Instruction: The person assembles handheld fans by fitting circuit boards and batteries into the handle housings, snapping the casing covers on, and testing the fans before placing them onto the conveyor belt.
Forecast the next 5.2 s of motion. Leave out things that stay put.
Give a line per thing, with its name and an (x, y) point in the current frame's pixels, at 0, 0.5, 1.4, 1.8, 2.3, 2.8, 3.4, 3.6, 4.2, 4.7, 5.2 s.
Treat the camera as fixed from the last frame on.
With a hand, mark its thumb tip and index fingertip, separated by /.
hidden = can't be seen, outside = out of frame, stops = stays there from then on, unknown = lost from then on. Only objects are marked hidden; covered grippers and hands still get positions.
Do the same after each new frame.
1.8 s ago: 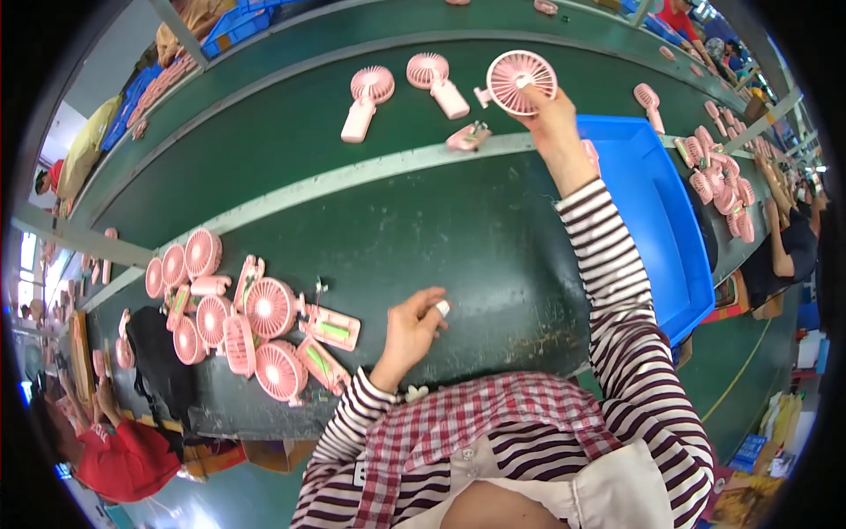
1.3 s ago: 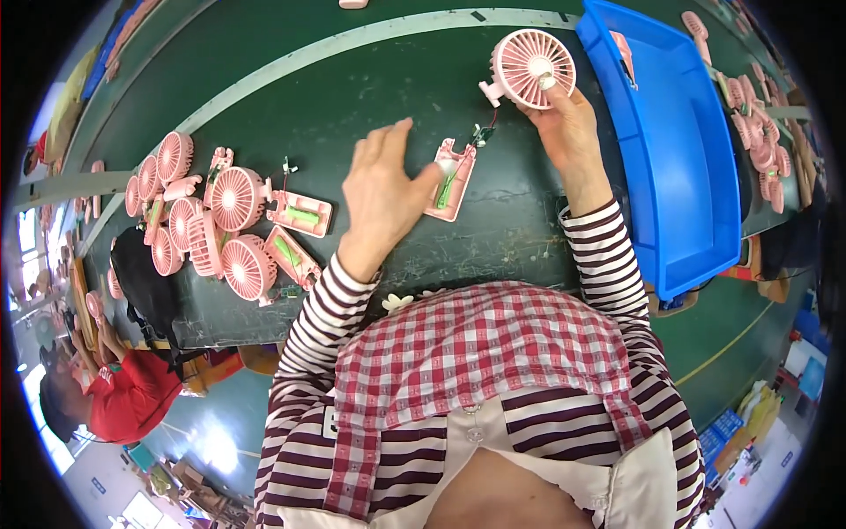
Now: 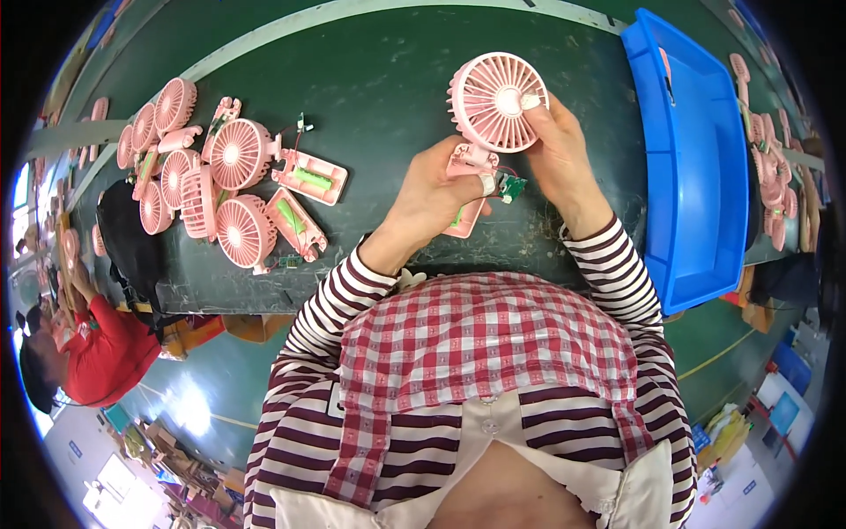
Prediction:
pink handheld fan with wired handle housing: (500, 102) (471, 93) (472, 98) (481, 103) (475, 102) (443, 78) (454, 92) (455, 94) stops
left hand: (495, 177)/(492, 157) (467, 141)/(471, 153) (458, 151)/(474, 160) (466, 158)/(477, 170) (459, 147)/(477, 164) (444, 125)/(464, 125) (444, 125)/(467, 132) (443, 124)/(466, 132) (443, 129)/(466, 136) (449, 133)/(470, 143) (463, 156)/(472, 156)
right hand: (527, 98)/(508, 83) (512, 88)/(493, 75) (469, 161)/(458, 130) (468, 164)/(461, 144) (479, 163)/(471, 151) (481, 169)/(475, 163) (497, 148)/(491, 137) (497, 146)/(492, 137) (495, 155)/(485, 143) (493, 168)/(485, 154) (489, 174)/(482, 157)

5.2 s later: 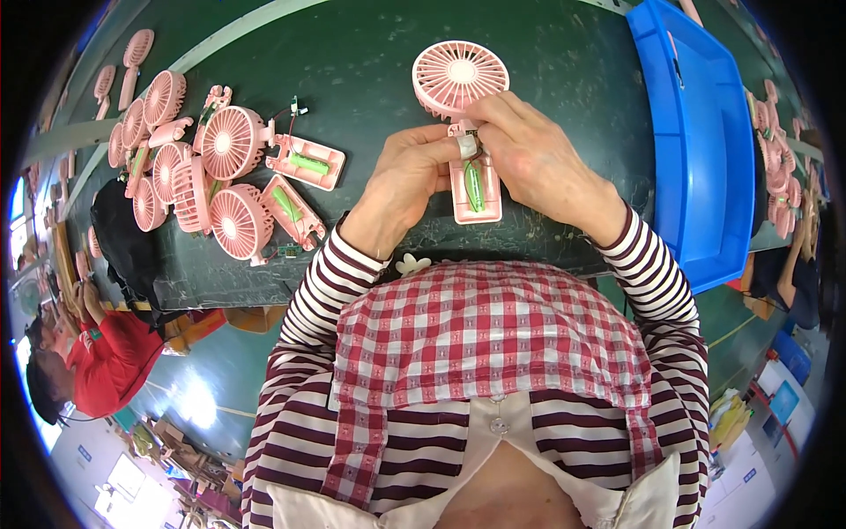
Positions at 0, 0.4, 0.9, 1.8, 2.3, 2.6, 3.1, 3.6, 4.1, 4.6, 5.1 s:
pink handheld fan with wired handle housing: (460, 78) (461, 76) (460, 75) (462, 81) (458, 70) (416, 40) (403, 47) (388, 47) (390, 49) (394, 50) (404, 35)
left hand: (468, 137)/(476, 137) (470, 143)/(478, 135) (468, 134)/(480, 136) (458, 122)/(480, 128) (467, 126)/(477, 122) (455, 96)/(462, 85) (446, 95)/(453, 78) (437, 90)/(446, 72) (439, 91)/(446, 73) (449, 93)/(448, 74) (438, 92)/(449, 80)
right hand: (495, 154)/(487, 137) (497, 153)/(492, 137) (494, 149)/(496, 137) (497, 151)/(496, 142) (498, 141)/(491, 128) (491, 129)/(498, 104) (469, 119)/(477, 99) (471, 115)/(471, 109) (470, 114)/(470, 100) (483, 97)/(504, 72) (488, 119)/(494, 58)

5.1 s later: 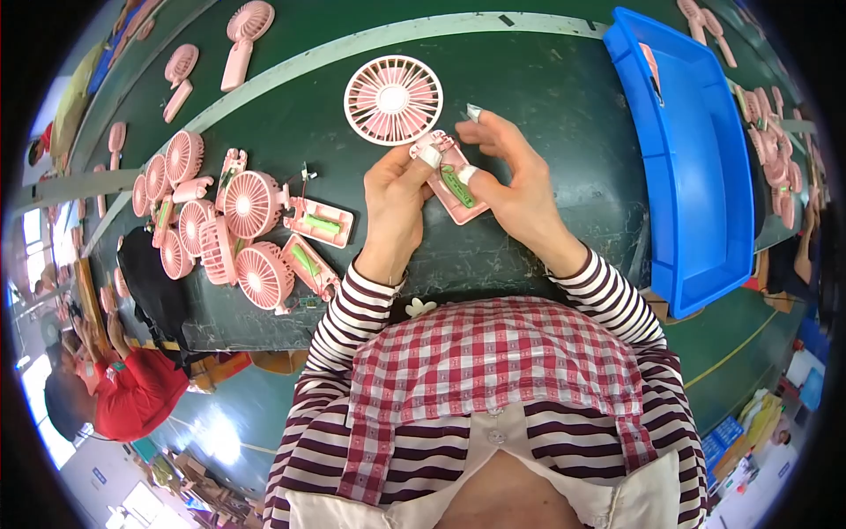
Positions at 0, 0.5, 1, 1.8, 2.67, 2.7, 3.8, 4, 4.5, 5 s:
pink handheld fan with wired handle housing: (393, 101) (402, 102) (415, 113) (443, 142) (433, 133) (431, 132) (442, 137) stops
pink handle casing cover: (649, 65) (649, 65) (649, 65) (649, 65) (680, 77) (675, 68) (515, 186) (503, 207) (483, 206) (485, 209)
left hand: (429, 151)/(438, 137) (431, 158)/(440, 146) (438, 171)/(448, 164) (448, 200)/(461, 189) (445, 184)/(455, 182) (446, 181)/(456, 180) (472, 182)/(483, 182) (456, 168)/(480, 177) (440, 162)/(477, 171) (458, 163)/(483, 176)
right hand: (475, 172)/(475, 113) (483, 185)/(471, 127) (492, 222)/(466, 196) (504, 260)/(467, 238) (653, 53)/(668, 53) (657, 56)/(666, 54) (517, 212)/(527, 157) (510, 227)/(516, 175) (488, 230)/(492, 179) (489, 231)/(491, 182)

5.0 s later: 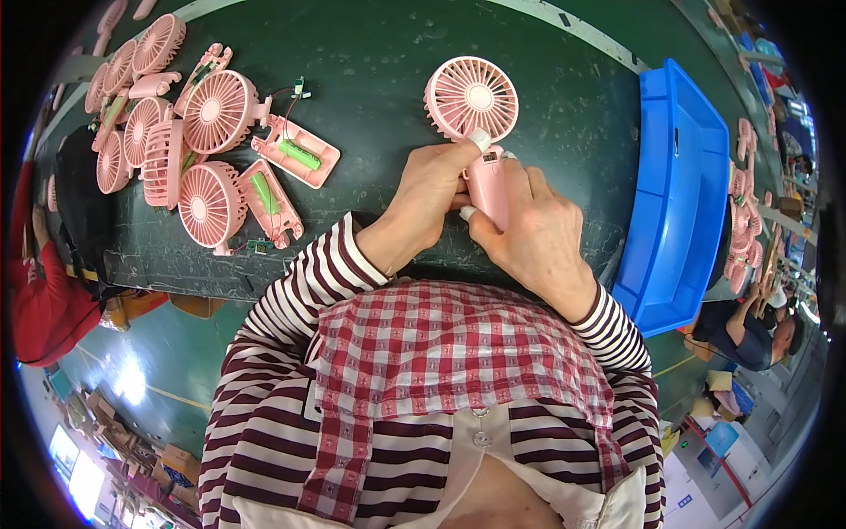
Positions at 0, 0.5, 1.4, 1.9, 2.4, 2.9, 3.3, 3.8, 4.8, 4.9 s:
pink handheld fan with wired handle housing: (471, 101) (471, 95) (568, 74) (567, 77) (550, 64) (519, 69) (506, 74) (493, 68) (524, 77) (521, 80)
pink handle casing cover: (489, 189) (489, 190) (520, 182) (525, 184) (524, 174) (510, 178) (504, 182) (509, 173) (538, 177) (534, 179)
left hand: (479, 133)/(493, 154) (484, 141)/(486, 148) (484, 140)/(494, 129) (488, 142)/(496, 130) (496, 149)/(501, 125) (509, 160)/(514, 133) (506, 159)/(510, 140) (486, 126)/(501, 125) (492, 133)/(505, 134) (488, 139)/(498, 134)
right hand: (486, 212)/(506, 164) (481, 209)/(509, 158) (473, 191)/(477, 183) (473, 187)/(469, 174) (471, 181)/(474, 162) (470, 185)/(474, 157) (471, 182)/(477, 163) (470, 172)/(475, 158) (468, 174)/(466, 160) (466, 175)/(464, 165)

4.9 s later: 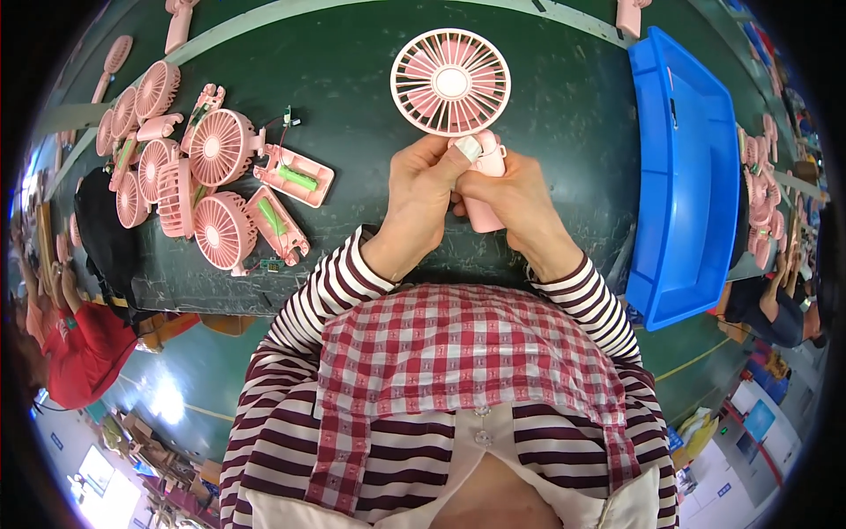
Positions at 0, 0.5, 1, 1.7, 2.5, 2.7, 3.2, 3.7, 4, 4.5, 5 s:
pink handheld fan with wired handle housing: (449, 82) (450, 71) (463, 60) outside outside outside outside outside outside hidden hidden
pink handle casing cover: (482, 177) (484, 172) (504, 164) outside outside outside outside outside outside hidden hidden
pink handheld fan with wired handle housing: hidden hidden hidden outside outside outside (552, 24) (578, 63) (595, 86) (568, 111) (522, 117)
left hand: (470, 140)/(483, 133) (454, 124)/(473, 119) (467, 142)/(478, 122) (458, 141)/(457, 117) (462, 144)/(465, 125) (458, 139)/(456, 113) (492, 182)/(502, 129) (490, 187)/(470, 155) (472, 157)/(500, 180) (485, 168)/(480, 153) (498, 189)/(495, 170)
right hand: (455, 179)/(454, 168) (451, 175)/(447, 160) (456, 171)/(449, 156) outside outside outside (557, 57)/(520, 51) (571, 92)/(548, 73) (590, 120)/(562, 90) (596, 139)/(554, 114) (535, 140)/(509, 124)

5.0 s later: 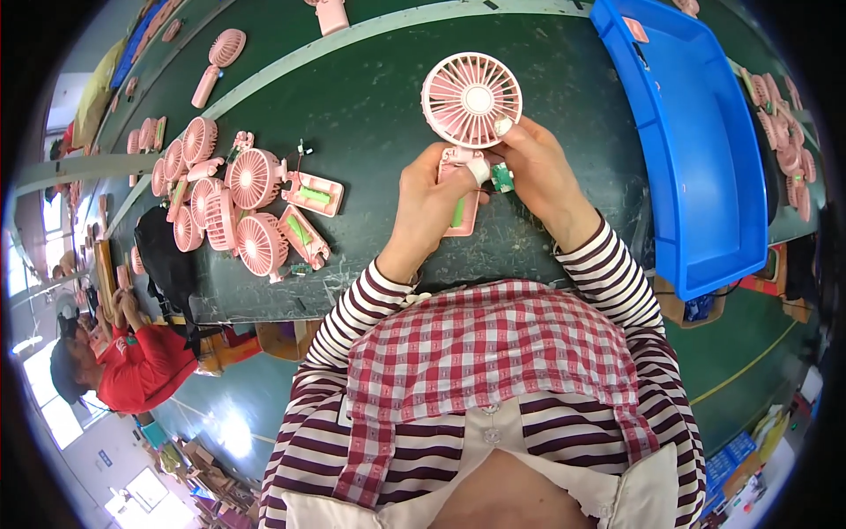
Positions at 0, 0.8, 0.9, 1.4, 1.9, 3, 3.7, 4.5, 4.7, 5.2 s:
pink handheld fan with wired handle housing: (472, 99) (448, 106) (460, 114) (448, 114) (444, 108) (441, 113) (444, 117) (447, 119) (446, 123) (451, 125)
left hand: (480, 173)/(478, 157) (444, 155)/(464, 156) (453, 168)/(472, 167) (452, 175)/(468, 167) (450, 164)/(469, 157) (438, 146)/(463, 150) (443, 151)/(467, 157) (449, 158)/(475, 161) (450, 157)/(475, 163) (471, 181)/(482, 180)
right hand: (500, 119)/(479, 114) (478, 168)/(476, 150) (468, 172)/(463, 156) (467, 172)/(457, 164) (479, 160)/(469, 150) (490, 157)/(482, 148) (495, 161)/(487, 156) (499, 174)/(483, 162) (499, 181)/(482, 169) (491, 191)/(483, 176)

